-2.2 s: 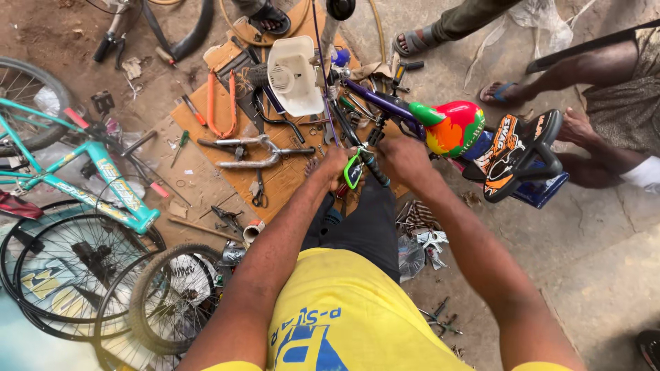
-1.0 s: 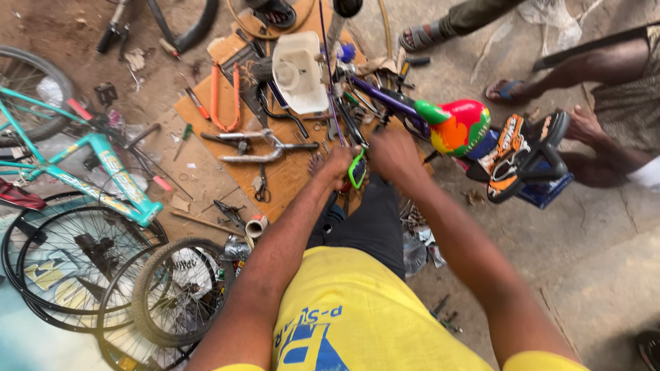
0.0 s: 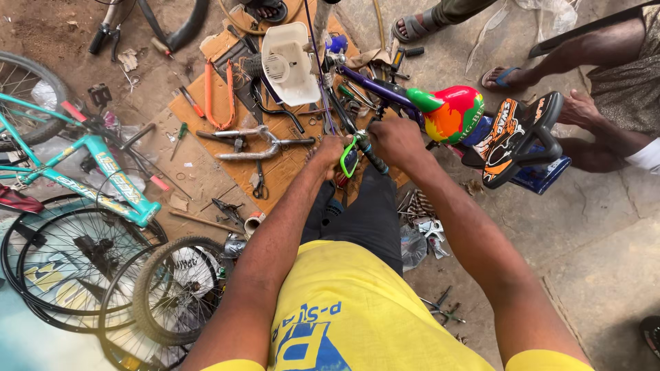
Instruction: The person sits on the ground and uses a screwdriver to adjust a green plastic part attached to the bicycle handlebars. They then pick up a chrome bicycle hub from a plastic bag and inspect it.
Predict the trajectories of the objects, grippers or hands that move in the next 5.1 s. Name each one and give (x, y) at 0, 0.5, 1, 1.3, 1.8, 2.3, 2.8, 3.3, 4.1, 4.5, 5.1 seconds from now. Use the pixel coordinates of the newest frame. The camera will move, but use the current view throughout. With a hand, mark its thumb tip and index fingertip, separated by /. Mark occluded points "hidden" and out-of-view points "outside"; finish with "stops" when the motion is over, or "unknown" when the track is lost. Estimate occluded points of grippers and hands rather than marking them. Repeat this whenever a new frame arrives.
small silver wrench: (371, 156) (369, 150) (367, 145) (406, 155) (397, 169) (375, 155) (379, 153) (385, 150) (384, 149) (389, 153) (383, 155)
left hand: (351, 135)/(356, 148) (349, 135)/(354, 150) (354, 134)/(359, 148) (361, 143)/(360, 154) (351, 148)/(357, 156) (355, 145)/(363, 155) (363, 144)/(369, 155) (359, 137)/(370, 148) (361, 137)/(368, 154) (362, 137)/(368, 150) (364, 139)/(369, 149)
right hand: (372, 136)/(376, 135) (349, 112)/(349, 115) (368, 159)/(369, 160) (408, 163)/(411, 161) (400, 173)/(401, 168) (384, 159)/(386, 156) (377, 167)/(388, 163) (393, 157)/(395, 152) (387, 164)/(390, 155) (399, 168)/(397, 159) (378, 156)/(387, 153)

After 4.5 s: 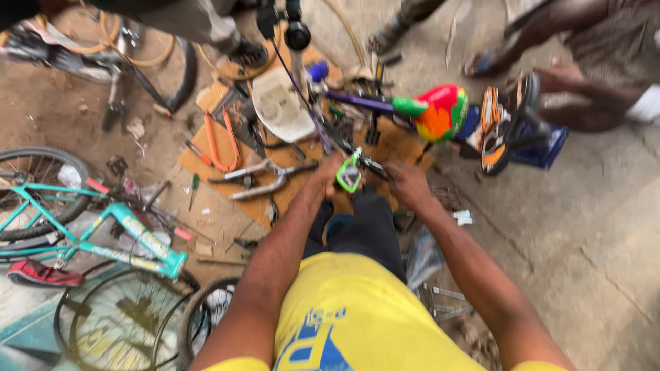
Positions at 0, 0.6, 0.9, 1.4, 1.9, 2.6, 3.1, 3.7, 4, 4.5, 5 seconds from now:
right hand: (386, 177)/(383, 169) (367, 171)/(375, 167) (378, 186)/(376, 182) (369, 172)/(373, 161) (377, 176)/(378, 173) (372, 168)/(373, 167) (374, 166)/(375, 162) (366, 174)/(366, 170) (372, 173)/(376, 170) (366, 171)/(369, 170) (369, 161)/(372, 160)

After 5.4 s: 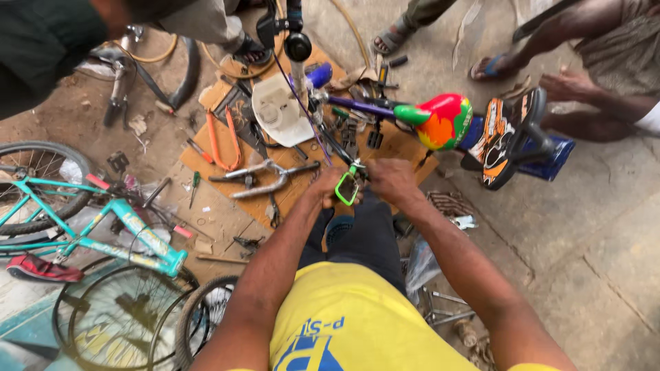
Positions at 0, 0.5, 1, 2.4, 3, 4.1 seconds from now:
green-framed bicycle mirror: (346, 189) (351, 184) (345, 181) (339, 186) (339, 187) (332, 190)
small silver wrench: (369, 170) (369, 169) (369, 162) (359, 159) (358, 160) (351, 160)
left hand: (353, 171)/(361, 176) (353, 167)/(361, 175) (350, 166)/(359, 168) (342, 161)/(353, 169) (342, 163)/(351, 170) (337, 165)/(348, 173)
right hand: (367, 176)/(375, 170) (377, 184)/(378, 181) (380, 174)/(381, 169) (370, 166)/(364, 156) (364, 171)/(358, 154) (364, 164)/(354, 155)

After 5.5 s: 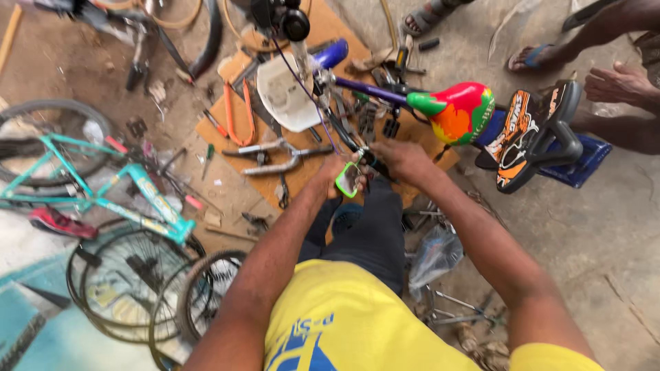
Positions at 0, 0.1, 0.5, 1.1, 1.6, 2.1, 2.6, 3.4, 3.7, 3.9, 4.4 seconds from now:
green-framed bicycle mirror: (348, 179) (348, 182) (349, 184) (351, 179) (352, 181) (354, 186) (353, 184) (352, 180) (354, 188) (355, 193) (357, 181)
small silver wrench: hidden hidden hidden (378, 155) (356, 136) (333, 116) (384, 147) (378, 153) (381, 153) stops
right hand: (383, 160)/(374, 148) (377, 160)/(373, 151) (371, 156)/(365, 149) (393, 165)/(386, 152) (376, 159)/(376, 151) (328, 118)/(334, 110) (397, 118)/(396, 114) (415, 146)/(401, 150) (333, 139)/(328, 133) (329, 127)/(324, 114) (419, 152)/(418, 147)

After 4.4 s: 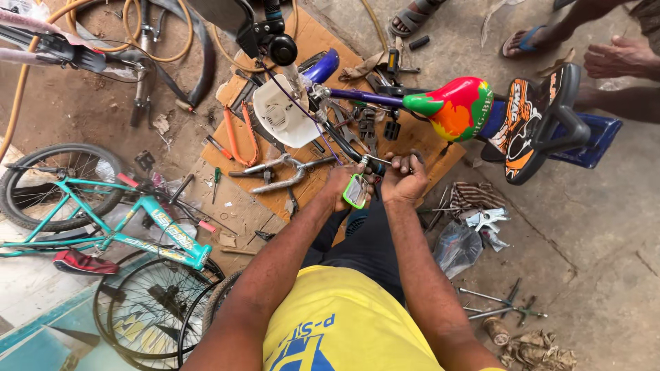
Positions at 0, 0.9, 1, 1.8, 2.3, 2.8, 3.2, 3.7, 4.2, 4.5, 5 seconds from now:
green-framed bicycle mirror: (356, 191) (353, 198) (355, 191) (357, 190) (357, 190) (362, 190) (363, 191) (364, 191) (364, 192) (366, 183) (345, 182)
small silver wrench: (381, 161) (369, 149) (368, 148) (385, 188) (384, 164) (373, 156) (364, 149) (382, 163) (378, 153) (376, 147) (400, 193)
left hand: (361, 162)/(368, 171) (358, 169)/(365, 175) (359, 168)/(366, 175) (360, 164)/(369, 173) (362, 164)/(369, 172) (365, 162)/(371, 171) (366, 165)/(372, 171) (365, 167)/(372, 174) (365, 169)/(374, 175) (362, 161)/(366, 168) (351, 179)/(347, 162)
right hand: (414, 156)/(413, 151) (330, 125)/(327, 125) (387, 109)/(375, 113) (403, 181)/(399, 172) (397, 174)/(394, 165) (391, 175)/(391, 167) (375, 158)/(382, 154) (395, 178)/(391, 166) (360, 168)/(365, 159) (386, 156)/(391, 154) (407, 200)/(407, 197)

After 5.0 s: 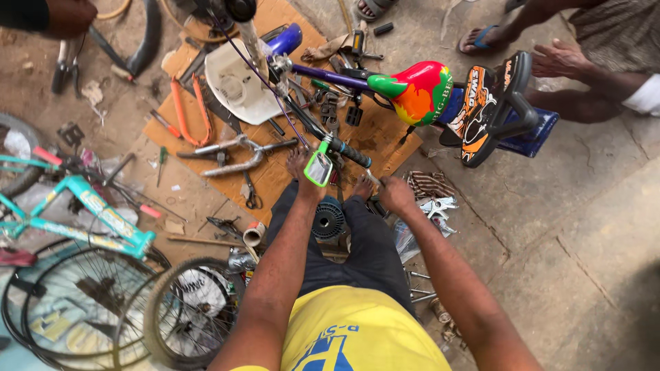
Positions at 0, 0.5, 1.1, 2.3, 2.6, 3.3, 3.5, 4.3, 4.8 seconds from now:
green-framed bicycle mirror: (319, 167) (301, 187) hidden (324, 166) (328, 171) (332, 170) (334, 169) (336, 169) (303, 194)
red screwdriver: hidden hidden (341, 170) (351, 186) (344, 191) (347, 189) (346, 193) (353, 196) (358, 210)
left hand: (325, 164)/(321, 146) (312, 156)/(320, 152) (311, 181)/(310, 176) (332, 159)/(333, 151) (337, 162)/(336, 154) (338, 160)/(336, 155) (340, 160)/(338, 158) (340, 156)/(341, 150) (254, 153)/(249, 149)
right hand: (381, 186)/(380, 182) (371, 190)/(371, 184) (339, 180)/(343, 170) (356, 214)/(363, 197) (345, 215)/(349, 197) (351, 216)/(350, 193) (349, 218)/(350, 193) (361, 206)/(356, 203) (359, 232)/(365, 216)

